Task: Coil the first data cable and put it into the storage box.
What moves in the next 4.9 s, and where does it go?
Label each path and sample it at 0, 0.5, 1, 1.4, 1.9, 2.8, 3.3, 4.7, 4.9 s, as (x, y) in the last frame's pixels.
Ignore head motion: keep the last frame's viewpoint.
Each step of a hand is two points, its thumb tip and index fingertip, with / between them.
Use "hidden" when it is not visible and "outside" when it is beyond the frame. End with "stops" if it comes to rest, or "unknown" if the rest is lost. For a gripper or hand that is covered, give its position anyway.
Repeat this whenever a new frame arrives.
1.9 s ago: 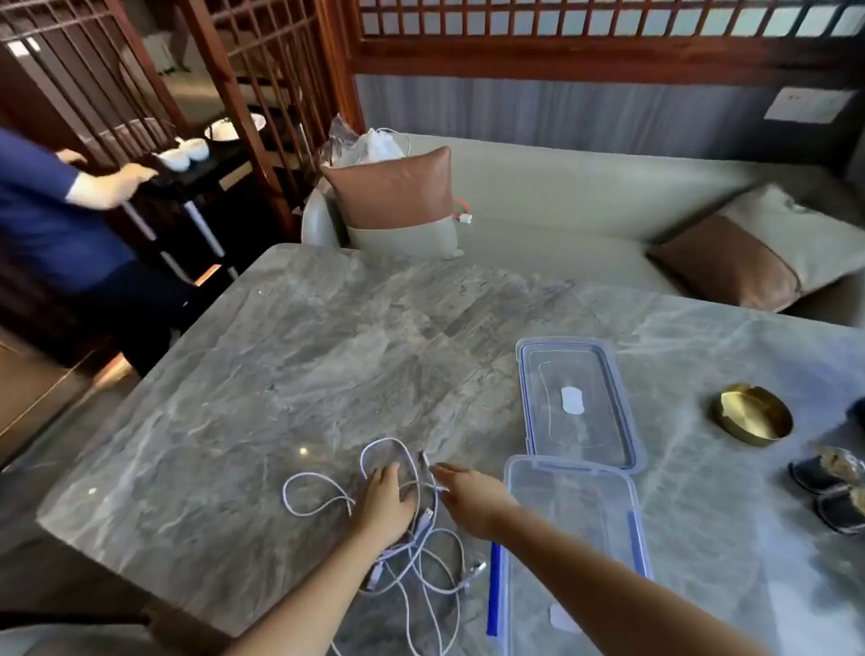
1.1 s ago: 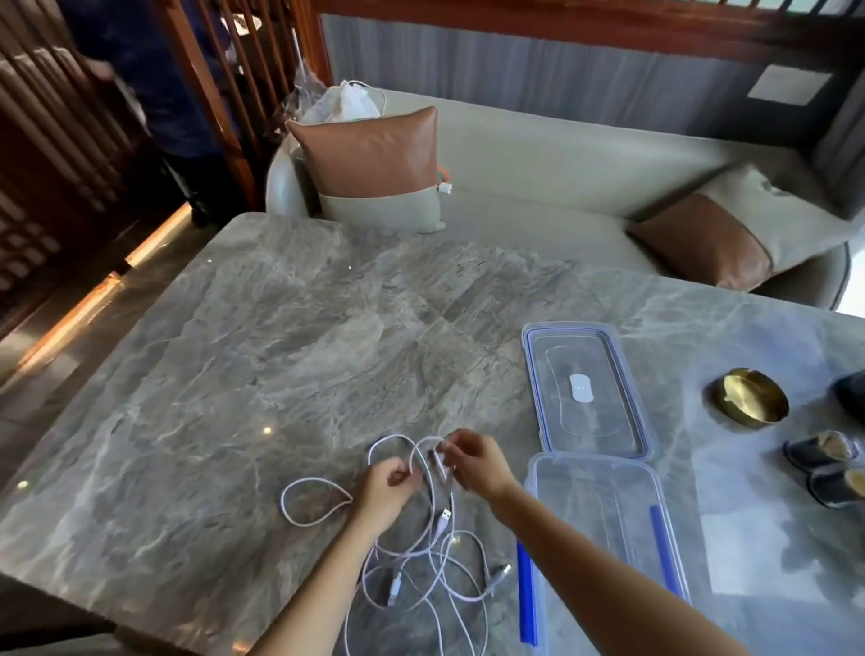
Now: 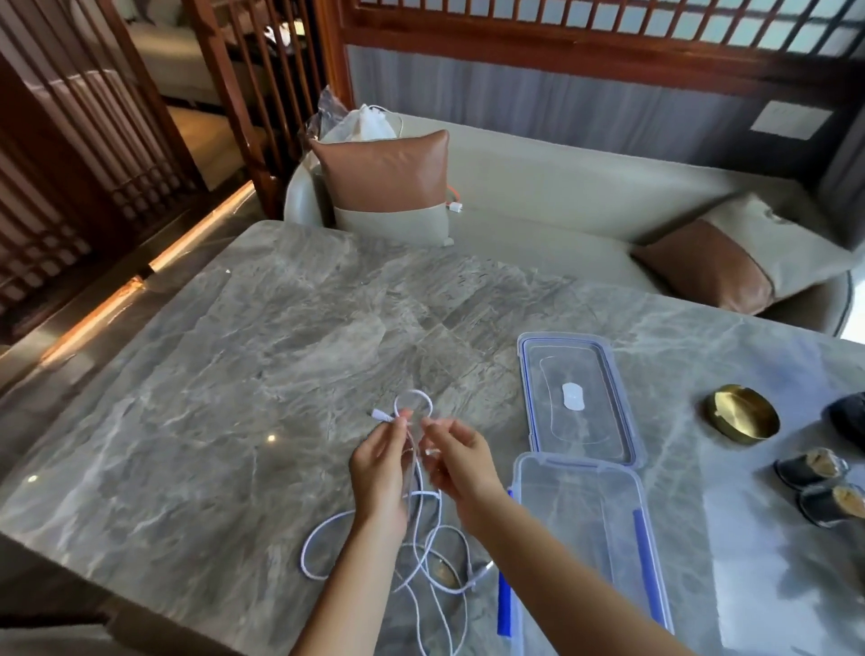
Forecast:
white data cable: (415, 453) (387, 426) (421, 428) (424, 464) (417, 479) (434, 490) (439, 486) (414, 463) (418, 460)
left hand: (403, 418)/(413, 412) (378, 409)/(381, 418) (400, 437)/(402, 444) (409, 480)/(408, 488) (401, 493)/(393, 500) (446, 507)/(445, 433) (432, 493)/(427, 486) (404, 462)/(410, 464) (413, 466)/(420, 467)
right hand: (418, 422)/(423, 437) (386, 440)/(352, 444) (428, 416)/(422, 399) (425, 451)/(414, 438) (427, 480)/(429, 489) (461, 504)/(442, 505) (465, 485)/(444, 469) (428, 466)/(412, 511) (435, 454)/(415, 473)

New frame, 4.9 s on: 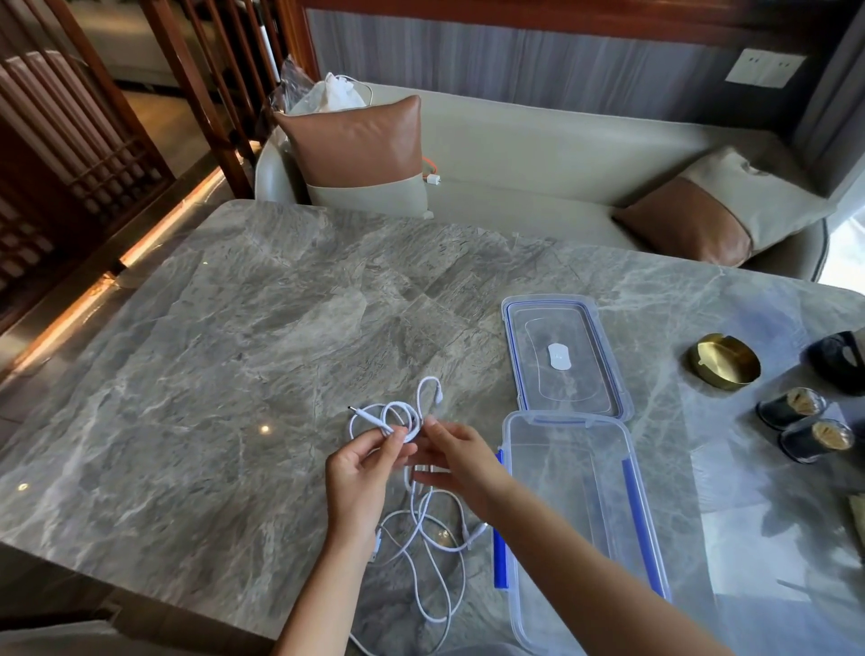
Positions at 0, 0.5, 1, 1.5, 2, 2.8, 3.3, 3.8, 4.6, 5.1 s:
white data cable: (404, 422) (416, 434) (425, 444) (428, 449) (433, 430) (428, 431) (420, 427) (399, 419) (372, 431) (382, 443)
left hand: (400, 430)/(407, 429) (414, 450)/(423, 452) (415, 469)/(430, 450) (425, 443)/(443, 423) (421, 455)/(423, 450) (413, 445)/(427, 436) (414, 428)/(424, 423) (390, 415)/(397, 431) (348, 440)/(356, 443) (362, 451)/(370, 459)
right hand: (422, 416)/(403, 437) (419, 426)/(412, 441) (424, 434)/(417, 448) (426, 441)/(422, 456) (432, 420)/(430, 434) (427, 417)/(425, 424) (424, 415)/(422, 418) (408, 433)/(433, 419) (482, 371)/(495, 362) (473, 353)/(487, 343)

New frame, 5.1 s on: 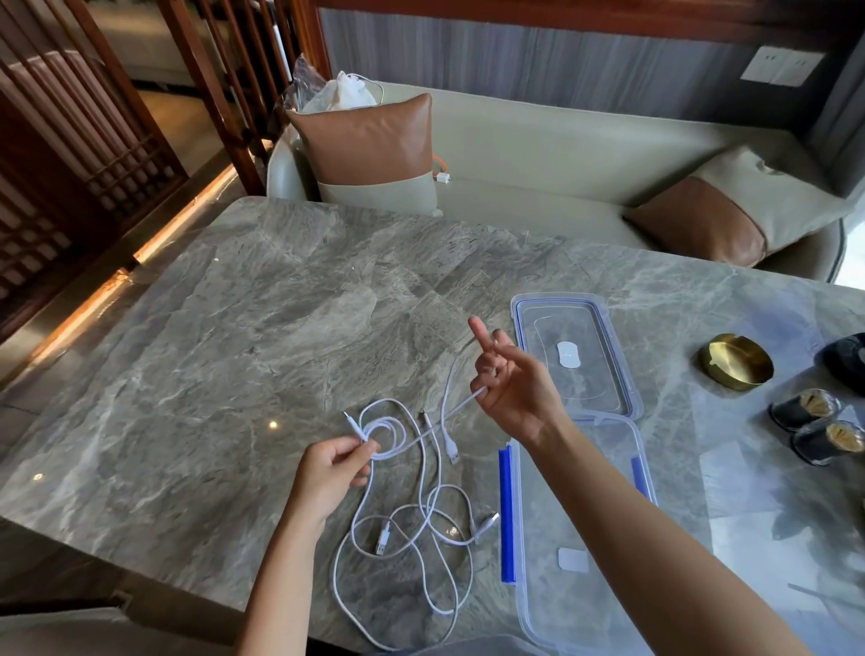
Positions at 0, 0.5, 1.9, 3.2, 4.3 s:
white data cable: (392, 436) (418, 478) (415, 416) (421, 435) (417, 422)
left hand: (371, 444)/(379, 452) (402, 481)/(407, 493) (404, 424)/(415, 431) (410, 442)/(406, 421) (404, 435)/(410, 428)
right hand: (483, 348)/(497, 338) (516, 357)/(521, 359) (431, 401)/(415, 393) (430, 431)/(422, 432) (427, 421)/(422, 424)

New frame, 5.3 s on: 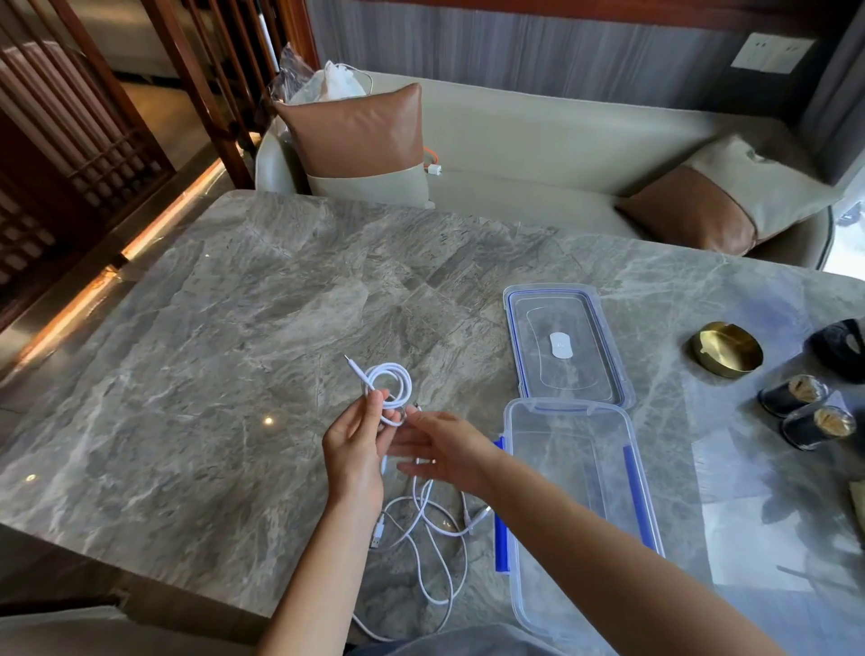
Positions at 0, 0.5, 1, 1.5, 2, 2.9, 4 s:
white data cable: (388, 387) (402, 408) (400, 408) (404, 409) (406, 430) (407, 433) (423, 433)
left hand: (378, 392)/(390, 392) (389, 411)/(400, 415) (383, 411)/(396, 412) (388, 413)/(404, 424) (388, 413)/(412, 424) (389, 420)/(399, 432) (408, 415)/(425, 435)
right hand: (403, 405)/(387, 425) (414, 396)/(403, 393) (413, 406)/(404, 400) (406, 412)/(402, 401) (415, 422)/(407, 416) (416, 399)/(404, 405) (422, 418)/(432, 404)

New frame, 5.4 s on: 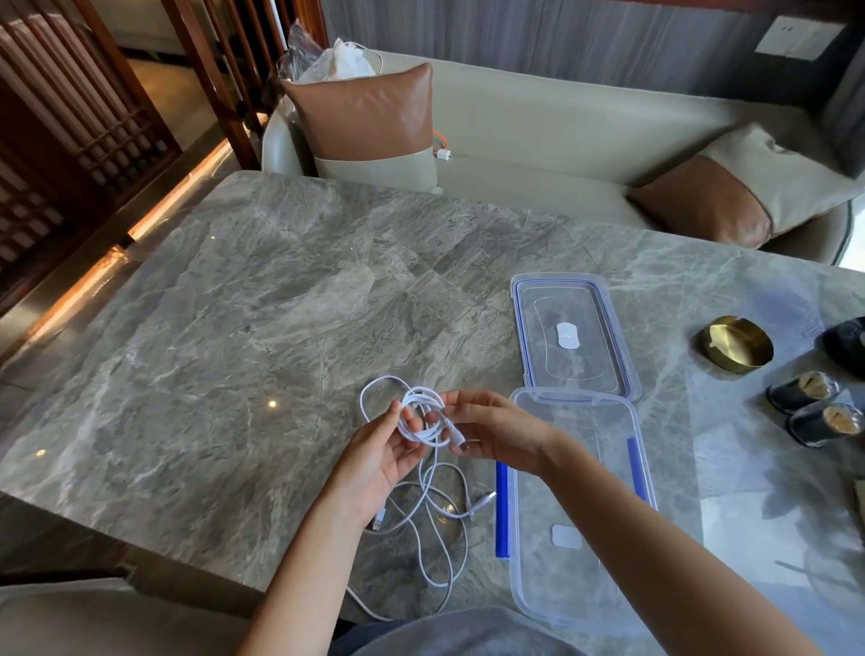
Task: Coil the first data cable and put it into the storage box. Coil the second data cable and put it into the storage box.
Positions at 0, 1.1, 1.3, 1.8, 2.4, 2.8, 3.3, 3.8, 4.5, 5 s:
white data cable: (424, 415) (506, 423) (551, 432) (549, 438) (540, 435) (537, 435) stops
white data cable: (426, 487) (426, 487) (426, 487) (426, 487) (426, 487) (426, 487) (426, 442) (413, 420) (418, 417) (420, 424)
left hand: (402, 402)/(420, 410) (468, 404)/(484, 423) (502, 411)/(514, 425) (507, 454)/(502, 452) (507, 454)/(504, 453) (451, 451)/(438, 446) (431, 453)/(432, 451) (399, 397)/(404, 392) (405, 401)/(418, 396) (402, 397)/(417, 392)
right hand: (440, 413)/(425, 405) (498, 404)/(493, 407) (537, 413)/(534, 417) (541, 431)/(539, 431) (534, 426)/(539, 424) (486, 401)/(481, 400) (447, 435)/(428, 440) (448, 392)/(437, 402) (429, 402)/(436, 394) (429, 387)/(426, 403)

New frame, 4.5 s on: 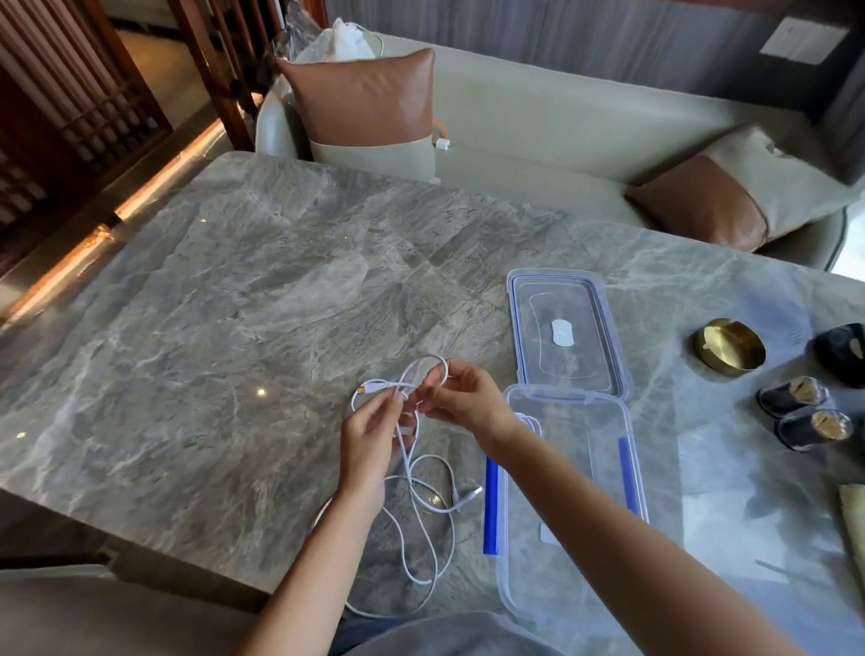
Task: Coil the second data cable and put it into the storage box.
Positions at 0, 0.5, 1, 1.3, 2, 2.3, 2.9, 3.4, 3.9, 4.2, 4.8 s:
white data cable: (409, 413) (412, 420) (414, 416) (407, 390) (409, 376) (410, 376) (420, 395) (424, 391) (422, 387) (405, 364) (404, 377)
left hand: (397, 395)/(410, 390) (394, 390)/(409, 386) (400, 390)/(414, 394) (387, 372)/(398, 370) (379, 376)/(391, 388) (385, 380)/(395, 390) (400, 394)/(405, 391) (402, 390)/(406, 386) (405, 386)/(409, 383) (389, 367)/(389, 367) (388, 378)/(386, 376)
right hand: (421, 397)/(429, 388) (422, 381)/(418, 398) (444, 359)/(429, 386) (412, 399)/(388, 446) (423, 369)/(409, 359) (423, 381)/(411, 364) (437, 392)/(413, 375) (440, 386)/(418, 370) (438, 380)/(423, 361) (427, 374)/(427, 407) (434, 377)/(419, 373)

